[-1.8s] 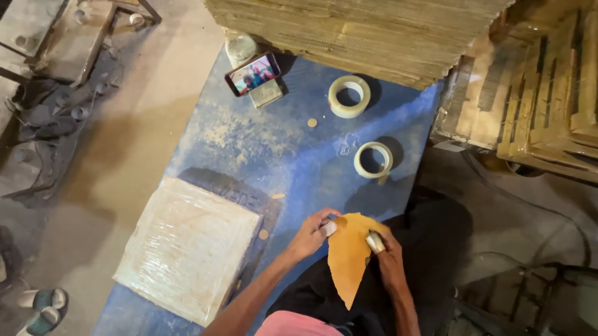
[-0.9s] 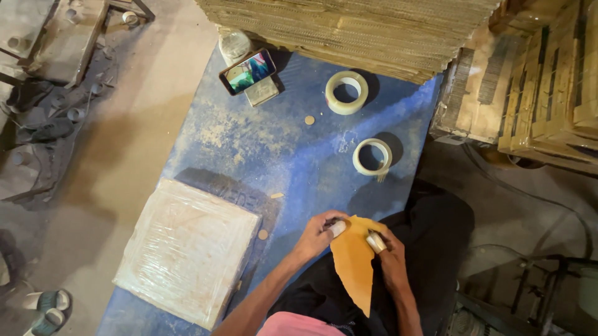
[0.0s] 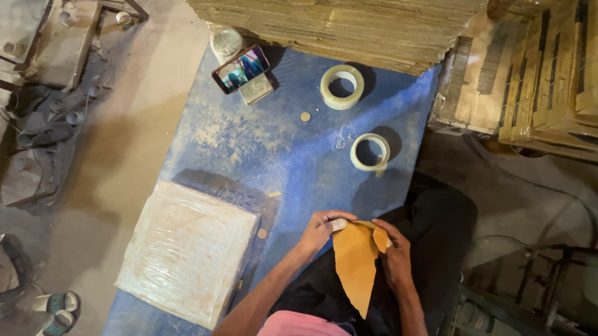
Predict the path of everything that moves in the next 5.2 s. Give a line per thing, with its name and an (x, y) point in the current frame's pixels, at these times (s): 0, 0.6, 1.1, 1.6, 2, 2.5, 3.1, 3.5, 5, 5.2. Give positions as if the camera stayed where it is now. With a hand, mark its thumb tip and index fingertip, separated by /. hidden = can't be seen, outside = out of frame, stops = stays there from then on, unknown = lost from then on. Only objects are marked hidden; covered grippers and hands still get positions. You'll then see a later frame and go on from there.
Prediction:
orange paper sheet: (356, 259) (345, 255) (342, 266) (348, 255) (354, 252) (360, 261) (352, 253) (357, 258) (366, 261) (367, 262)
left hand: (344, 222)/(354, 219) (319, 221)/(337, 206) (331, 230)/(340, 226) (334, 223)/(336, 221) (336, 224)/(341, 224) (352, 234)/(361, 225) (336, 239)/(354, 233) (348, 237)/(357, 233) (360, 241)/(363, 237) (358, 243)/(364, 238)
right hand: (377, 235)/(374, 222) (373, 245)/(363, 232) (370, 248)/(357, 240) (378, 245)/(375, 224) (371, 249)/(365, 236) (372, 258)/(369, 240) (369, 257)/(374, 241) (374, 262)/(378, 246) (392, 279)/(385, 258) (392, 278)/(386, 259)

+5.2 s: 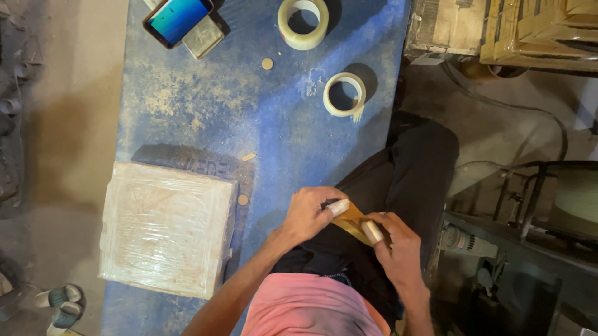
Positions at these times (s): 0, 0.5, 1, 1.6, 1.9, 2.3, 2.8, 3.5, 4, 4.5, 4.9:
orange paper sheet: (351, 222) (361, 228) (362, 232) (363, 234) (370, 243) (384, 254) (386, 259) (388, 248) (389, 250) (395, 252) (390, 268)
left hand: (338, 204)/(345, 198) (359, 217)/(365, 212) (356, 218)/(363, 212) (355, 220)/(364, 212) (365, 224)/(372, 219) (378, 243)/(386, 235) (374, 249)/(385, 241) (355, 215)/(360, 194) (388, 242)/(396, 232) (348, 227)/(364, 214) (349, 217)/(359, 207)
right hand: (379, 233)/(371, 215) (373, 233)/(372, 215) (380, 238)/(374, 219) (383, 238)/(383, 222) (381, 237)/(385, 221) (399, 256)/(399, 235) (398, 265)/(399, 261) (419, 254)/(427, 241) (405, 252)/(409, 234) (438, 256)/(430, 242) (432, 246)/(421, 231)

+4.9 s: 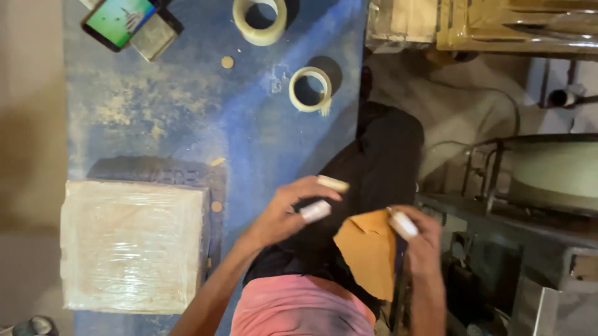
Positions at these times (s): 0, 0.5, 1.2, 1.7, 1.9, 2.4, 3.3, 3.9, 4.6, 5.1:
orange paper sheet: (368, 250) (364, 232) (363, 243) (362, 249) (362, 250) (373, 240) (383, 223) (349, 236) (338, 263) (333, 266)
left hand: (323, 206)/(333, 194) (355, 220)/(361, 212) (355, 219)/(359, 209) (357, 222)/(361, 216) (356, 221)/(358, 213) (338, 223)/(348, 213) (360, 224)/(363, 203) (350, 220)/(360, 200) (342, 246)/(351, 241) (345, 251)/(363, 244)
right hand: (406, 225)/(394, 211) (404, 225)/(384, 207) (379, 231)/(381, 216) (380, 228)/(378, 210) (384, 231)/(380, 213) (406, 226)/(403, 214) (423, 233)/(421, 220) (409, 234)/(406, 208) (374, 259)/(361, 249) (383, 249)/(374, 239)

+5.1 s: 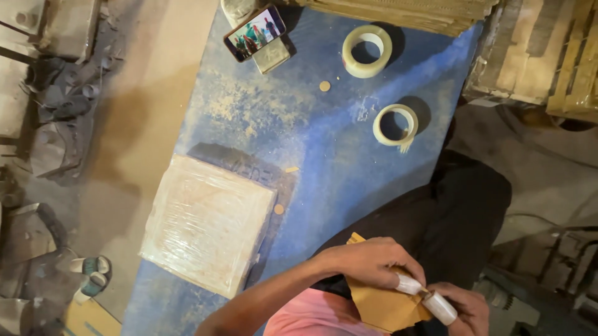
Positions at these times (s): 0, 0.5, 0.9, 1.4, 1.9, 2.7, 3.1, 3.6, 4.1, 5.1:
orange paper sheet: (383, 301) (384, 301) (387, 302) (385, 301) (386, 307) (389, 311) (392, 303) (390, 296) (381, 273) (405, 246)
left hand: (404, 288)/(424, 287) (411, 288)/(423, 284) (403, 283)/(425, 280) (392, 285)/(409, 284) (402, 288)/(421, 288) (415, 291)/(426, 288) (403, 281)/(422, 276) (396, 269)/(415, 265) (385, 241)/(402, 235) (395, 215)/(395, 201)
right hand: (440, 303)/(431, 289) (446, 304)/(434, 287) (446, 300)/(435, 284) (422, 303)/(414, 291) (434, 308)/(427, 293) (437, 309)/(433, 293) (434, 299)/(428, 290) (441, 292)/(436, 284) (451, 289)/(448, 282) (405, 269)/(405, 252)

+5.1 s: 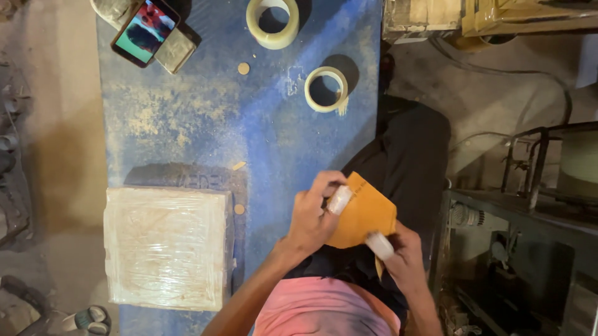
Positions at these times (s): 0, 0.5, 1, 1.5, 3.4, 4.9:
orange paper sheet: (362, 215) (374, 210) (377, 202) (372, 199) (349, 219) (386, 232)
left hand: (340, 190)/(336, 176) (356, 226)/(359, 192) (351, 218)/(358, 189) (346, 216)/(356, 188) unknown
right hand: (371, 235)/(367, 218) (399, 218)/(397, 203) (384, 233)/(401, 200) (383, 224)/(398, 197) (367, 232)/(370, 211) (412, 236)/(410, 223)

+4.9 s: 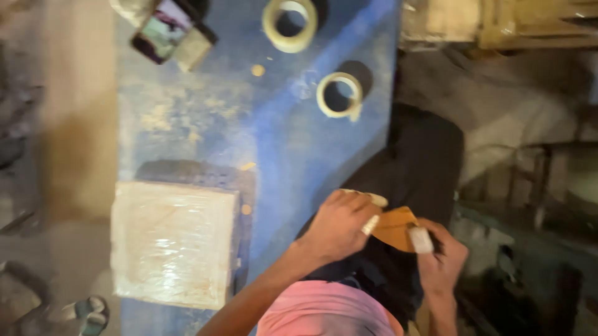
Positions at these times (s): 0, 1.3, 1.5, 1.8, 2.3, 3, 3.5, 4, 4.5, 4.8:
orange paper sheet: (395, 229) (393, 230) (393, 230) (393, 229) (389, 239) (383, 223) (379, 219) (377, 217) (378, 249) (376, 249)
left hand: (372, 221)/(376, 213) (372, 223)/(378, 215) (372, 222)/(379, 212) (374, 222)/(379, 212) (362, 227)/(374, 218) (355, 219)/(367, 206) (351, 209)/(357, 200) (349, 207)/(353, 201) (372, 242)/(377, 237) (360, 241)/(372, 234)
right hand: (420, 234)/(419, 222) (404, 230)/(408, 218) (407, 230)/(411, 219) (407, 230)/(411, 218) (406, 233)/(407, 224) (405, 229)/(404, 223) (404, 230)/(401, 227) (410, 235)/(406, 227) (407, 256)/(393, 240) (405, 260)/(395, 246)

